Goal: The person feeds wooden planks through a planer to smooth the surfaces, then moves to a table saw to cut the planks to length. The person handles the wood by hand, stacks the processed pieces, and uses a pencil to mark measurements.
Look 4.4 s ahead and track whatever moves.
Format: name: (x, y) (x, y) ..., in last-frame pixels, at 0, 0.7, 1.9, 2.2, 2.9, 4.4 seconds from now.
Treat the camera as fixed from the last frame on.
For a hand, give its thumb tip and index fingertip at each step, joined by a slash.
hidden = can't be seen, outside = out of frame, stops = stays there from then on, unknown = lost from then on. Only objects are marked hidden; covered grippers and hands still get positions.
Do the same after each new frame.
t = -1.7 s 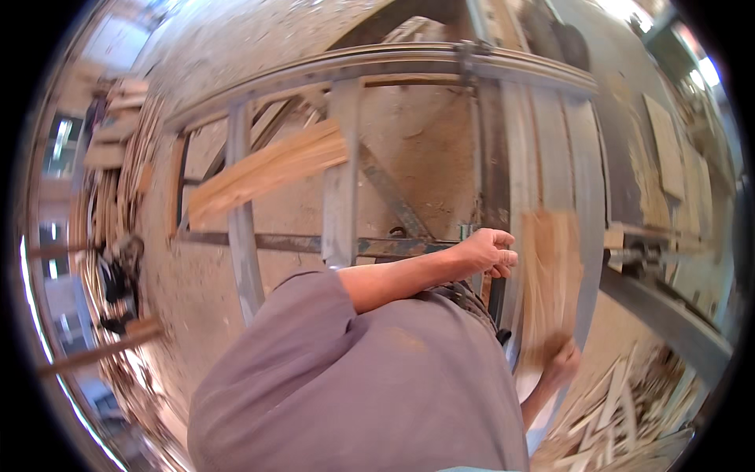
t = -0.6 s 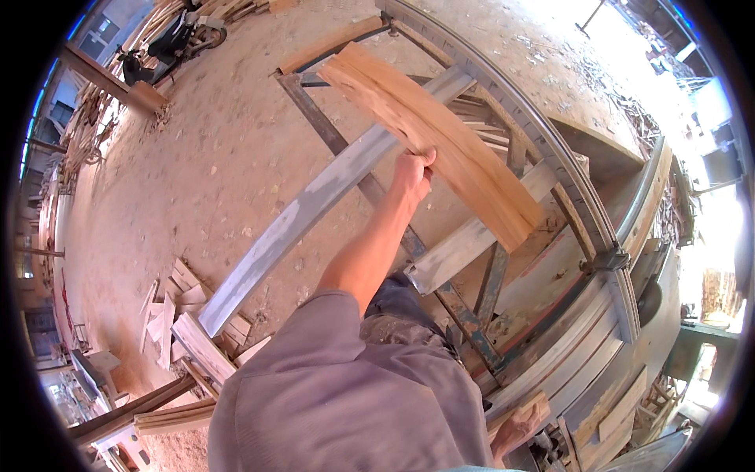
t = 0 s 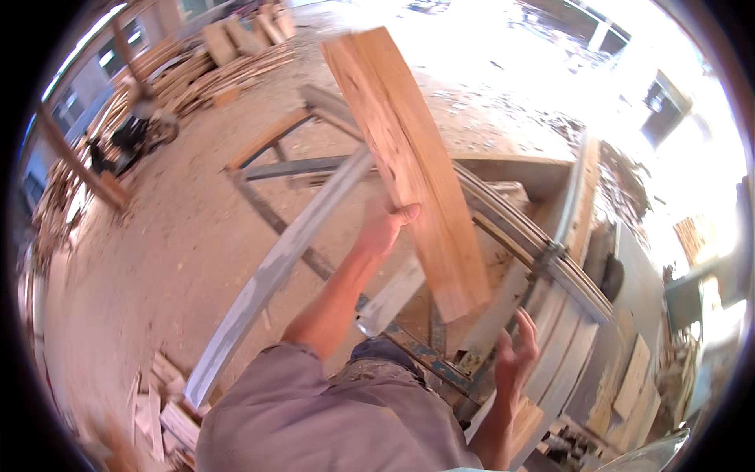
long brown wooden plank: (410, 171) (532, 329) (535, 332) (592, 322) (528, 337) (546, 299)
metal sliding saw carriage with fence: (537, 330) (537, 330) (537, 330) (537, 330) (537, 330) (545, 351)
left hand: (418, 211)/(418, 200) (482, 330)/(505, 316) (458, 287)/(462, 284) (470, 317)/(468, 309) (479, 323)/(479, 325) (555, 233)/(546, 215)
right hand: (503, 336)/(520, 314) (537, 343)/(536, 333) (565, 356)/(567, 348) (618, 315)/(622, 302) (510, 351)/(529, 332) (533, 309)/(553, 291)

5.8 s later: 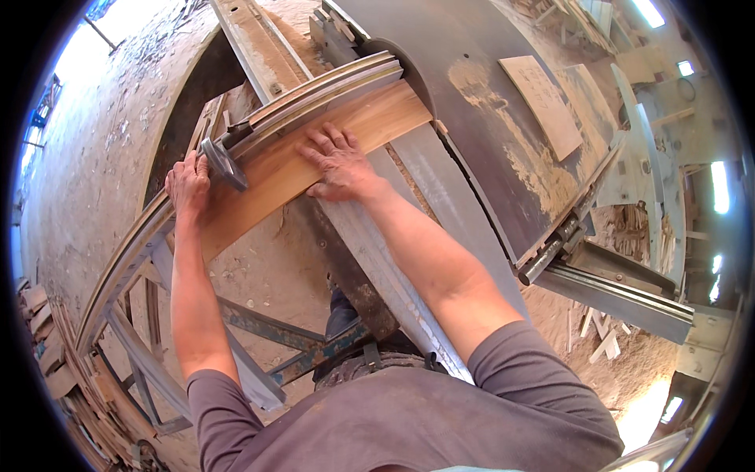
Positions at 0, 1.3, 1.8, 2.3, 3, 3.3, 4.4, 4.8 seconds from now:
long brown wooden plank: (301, 163) (290, 230) (315, 251) (172, 343) (284, 336) (275, 377) stops
yellow tape measure: hidden hidden hidden (512, 435) (512, 435) (512, 435) (525, 395) (473, 440)
metal sliding saw carriage with fence: (360, 242) (389, 274) (407, 315) stops
left hand: (203, 157)/(192, 152) (274, 276)/(277, 264) (253, 310)/(252, 295) (73, 379)/(71, 345) (299, 305)/(297, 282) (317, 379)/(309, 365) outside outside
right hand: (312, 192)/(300, 145) (338, 236)/(321, 202) (384, 372)/(376, 358) (404, 406)/(405, 396) (419, 450)/(425, 443) (489, 444)/(500, 439) (521, 405)/(528, 391) (524, 387)/(531, 374)

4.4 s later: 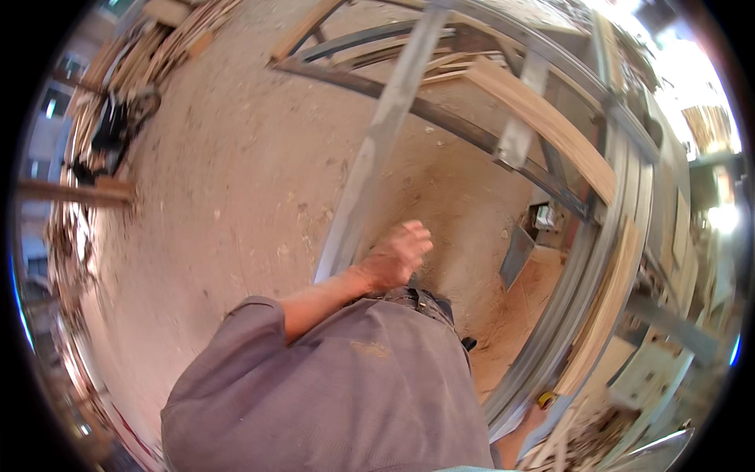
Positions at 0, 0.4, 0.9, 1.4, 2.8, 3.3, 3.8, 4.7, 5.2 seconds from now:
yellow tape measure: (546, 400) (508, 386) (421, 345) (287, 263) (229, 28) (297, 3) outside outside outside
left hand: (418, 264)/(428, 245) (349, 258)/(325, 241) (431, 307)/(414, 273) (283, 248)/(291, 252) (161, 56)/(160, 61) outside (264, 9)/(262, 13) outside outside
right hand: (537, 407)/(548, 401) (556, 388)/(562, 386) (597, 369)/(601, 366) (291, 265)/(295, 247) (246, 46)/(248, 50) (299, 5)/(301, 9) outside outside outside

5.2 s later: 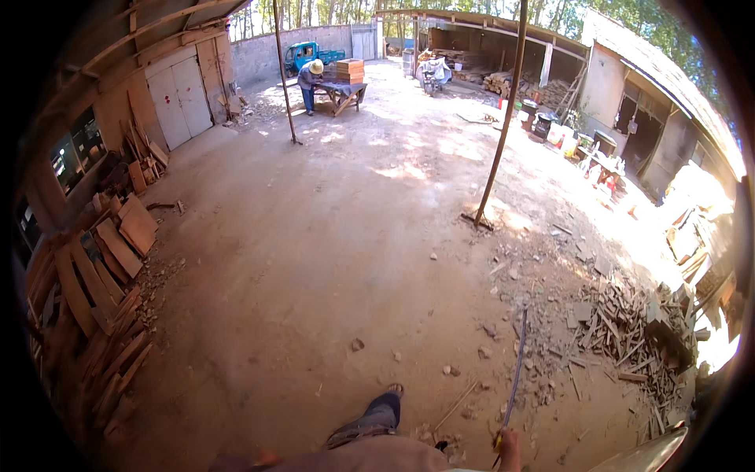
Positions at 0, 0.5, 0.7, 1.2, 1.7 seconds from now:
yellow tape measure: (499, 441) (505, 368) (525, 334) (563, 271) (574, 252)
left hand: (280, 460)/(278, 459) (407, 263)/(403, 258) (433, 271)/(429, 267) (422, 287)/(419, 290) (547, 196)/(546, 198)
right hand: (499, 430)/(495, 434) (508, 378)/(505, 381) (529, 343)/(526, 346) (562, 264)/(561, 266) (571, 250)/(570, 251)

